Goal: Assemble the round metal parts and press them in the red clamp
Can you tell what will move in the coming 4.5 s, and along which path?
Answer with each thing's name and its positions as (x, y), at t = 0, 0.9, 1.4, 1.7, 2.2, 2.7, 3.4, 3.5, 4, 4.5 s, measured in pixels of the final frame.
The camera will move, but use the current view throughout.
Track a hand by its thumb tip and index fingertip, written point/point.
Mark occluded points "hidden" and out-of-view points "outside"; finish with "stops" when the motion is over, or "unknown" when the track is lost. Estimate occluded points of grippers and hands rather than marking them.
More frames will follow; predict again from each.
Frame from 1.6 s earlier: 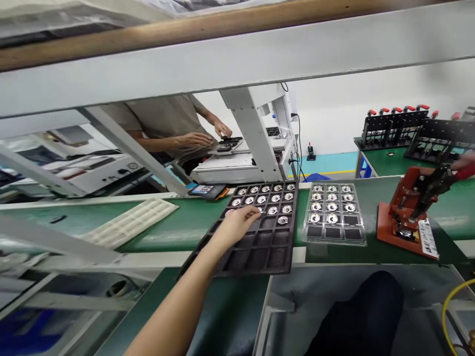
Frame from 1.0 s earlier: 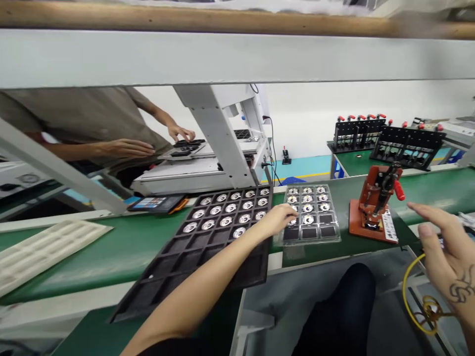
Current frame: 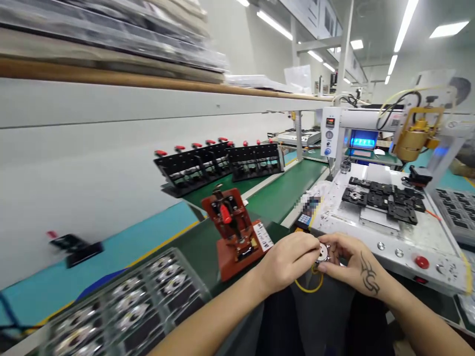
round metal watch case: (322, 253) (387, 204) (353, 193) (352, 193) (353, 194) (361, 179) stops
round metal watch case: (355, 196) (357, 180) (335, 188) (323, 198) (342, 206) (370, 281) (379, 291) (379, 294) (378, 295) (377, 274)
small silver case-back disc: hidden hidden hidden hidden hidden hidden (386, 277) (388, 283) (379, 285) (381, 285)
left hand: (315, 256)/(325, 256) (358, 187)/(358, 182) (335, 195)/(336, 186) (323, 206)/(325, 196) (339, 218)/(341, 202) (363, 293)/(370, 279) (374, 302)/(382, 289) (372, 307)/(382, 295) (369, 309)/(383, 299) (372, 288)/(377, 274)
right hand: (317, 268)/(315, 247) (383, 206)/(386, 201) (350, 198)/(353, 194) (350, 196)/(353, 195) (354, 193)/(357, 193) (448, 265)/(460, 273) (399, 284)/(388, 276) (400, 287)/(390, 278) (393, 302)/(381, 293) (393, 304)/(386, 301)

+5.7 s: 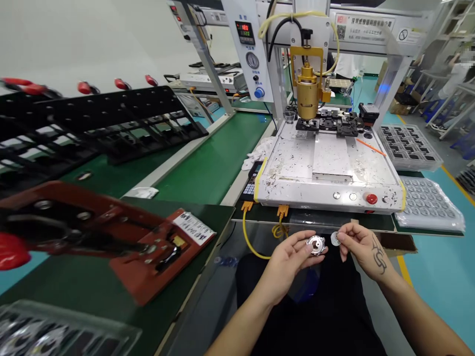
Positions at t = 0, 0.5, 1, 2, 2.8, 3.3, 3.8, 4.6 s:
round metal watch case: (315, 245) (315, 250) (314, 253) (305, 244) (295, 253) (274, 252) (193, 244) (172, 245)
round metal watch case: hidden hidden hidden hidden hidden hidden (95, 297) (124, 282)
small silver case-back disc: (335, 238) (329, 248) (317, 253) (306, 243) (298, 251) (279, 247) (209, 234) (183, 239)
red toggle clamp lever: (10, 251) (10, 251) (10, 251) (10, 251) (10, 251) (10, 251) outside outside
left hand: (316, 246)/(316, 235) (312, 250)/(317, 237) (314, 255)/(319, 238) (304, 253)/(301, 236) (298, 254)/(296, 256) (120, 261)/(137, 264) unknown
right hand: (337, 233)/(339, 239) (331, 241)/(337, 253) (320, 247)/(326, 257) (308, 243)/(311, 243) (300, 253)/(298, 245) (283, 258)/(271, 240) (211, 248)/(206, 230) (184, 249)/(178, 240)

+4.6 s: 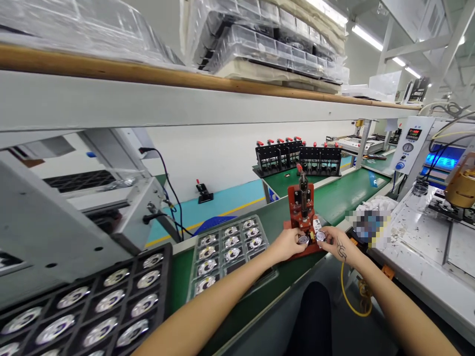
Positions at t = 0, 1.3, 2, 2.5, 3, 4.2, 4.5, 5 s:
round metal watch case: (456, 210) (456, 210) (456, 210) (456, 210) (456, 210) (429, 203) (429, 216) (439, 335)
round metal watch case: (320, 235) (305, 245) (305, 245) hidden hidden hidden hidden hidden
round metal watch case: (303, 239) outside outside hidden hidden hidden hidden hidden
round metal watch case: (205, 285) (205, 285) (207, 289) (314, 266) (423, 277) (428, 223) (431, 223) (446, 206)
red toggle clamp lever: (300, 169) hidden (309, 204) stops
left hand: (304, 248)/(304, 245) outside (208, 291)/(198, 294) (301, 265)/(312, 268) (412, 263)/(424, 257) (431, 214)/(434, 202) (432, 228)/(432, 214) (428, 338)/(441, 329)

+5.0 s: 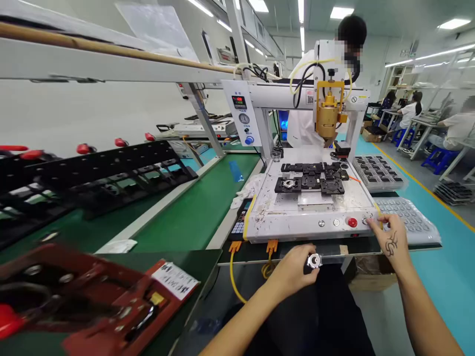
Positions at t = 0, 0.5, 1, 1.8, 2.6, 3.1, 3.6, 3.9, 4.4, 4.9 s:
round metal watch case: (314, 261) (316, 269) (322, 272) (312, 265) (303, 274) (298, 283) (300, 289) (301, 289) (300, 287) (289, 284)
small silver case-back disc: hidden (326, 251) (323, 257) hidden (318, 265) (317, 277) (300, 289) (300, 290) (299, 287) (287, 284)
left hand: (311, 268)/(314, 256) (315, 278)/(320, 263) (320, 281)/(327, 263) (311, 271)/(316, 259) (307, 278)/(303, 265) (293, 282)/(299, 269) (295, 288)/(301, 271) (296, 290)/(303, 273) (300, 295)/(302, 274) (290, 290)/(288, 286)
right hand: (372, 219)/(381, 221) (333, 252)/(324, 251) (329, 261)/(322, 257) (334, 257)/(331, 258) (317, 262)/(321, 264) (316, 269)/(324, 283) (303, 281)/(311, 291) (304, 282)/(312, 292) (305, 283)/(308, 283) (291, 280)/(294, 281)

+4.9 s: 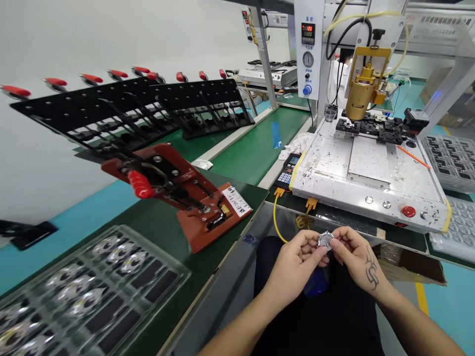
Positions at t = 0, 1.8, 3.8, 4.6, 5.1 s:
round metal watch case: (325, 240) (260, 214) (208, 225) stops
round metal watch case: (134, 262) (134, 262) (134, 262) (134, 262) (124, 267)
small silver case-back disc: hidden (183, 236) outside hidden hidden
small silver case-back disc: (325, 240) (259, 214) hidden hidden hidden
red toggle clamp lever: (140, 184) (140, 184) (127, 174) (138, 182) (138, 182)
left hand: (328, 246)/(324, 242) outside/(36, 140) outside unknown
right hand: (331, 238)/(330, 240) (260, 228)/(258, 208) (131, 226)/(100, 225) unknown

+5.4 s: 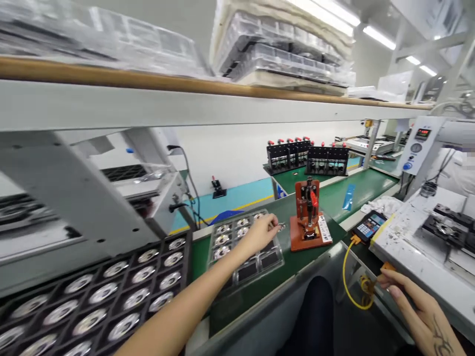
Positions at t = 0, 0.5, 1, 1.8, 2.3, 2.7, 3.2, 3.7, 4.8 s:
round metal watch case: (445, 229) (445, 229) (445, 229) (457, 206) (421, 226) (418, 292) (420, 344) (427, 343) (422, 321)
round metal watch case: (281, 227) (419, 268) outside (462, 224) (447, 222) (465, 222) stops
small silver case-back disc: hidden hidden hidden hidden hidden hidden (451, 324) (442, 332) hidden
clear plastic tray of discs: hidden hidden hidden hidden hidden hidden (423, 306) (412, 302) (436, 321)
left hand: (280, 227)/(278, 229) (396, 270)/(407, 275) (452, 229)/(456, 218) (457, 217)/(456, 204) (424, 240)/(425, 223) (414, 301)/(422, 289) (412, 349)/(429, 344) (420, 351)/(441, 344) (418, 327)/(429, 320)
right hand: (389, 287)/(380, 273) (397, 279)/(395, 258) outside (444, 229)/(450, 225) (437, 221)/(439, 222) outside outside/(463, 350) (448, 342)/(438, 325) outside/(453, 355)

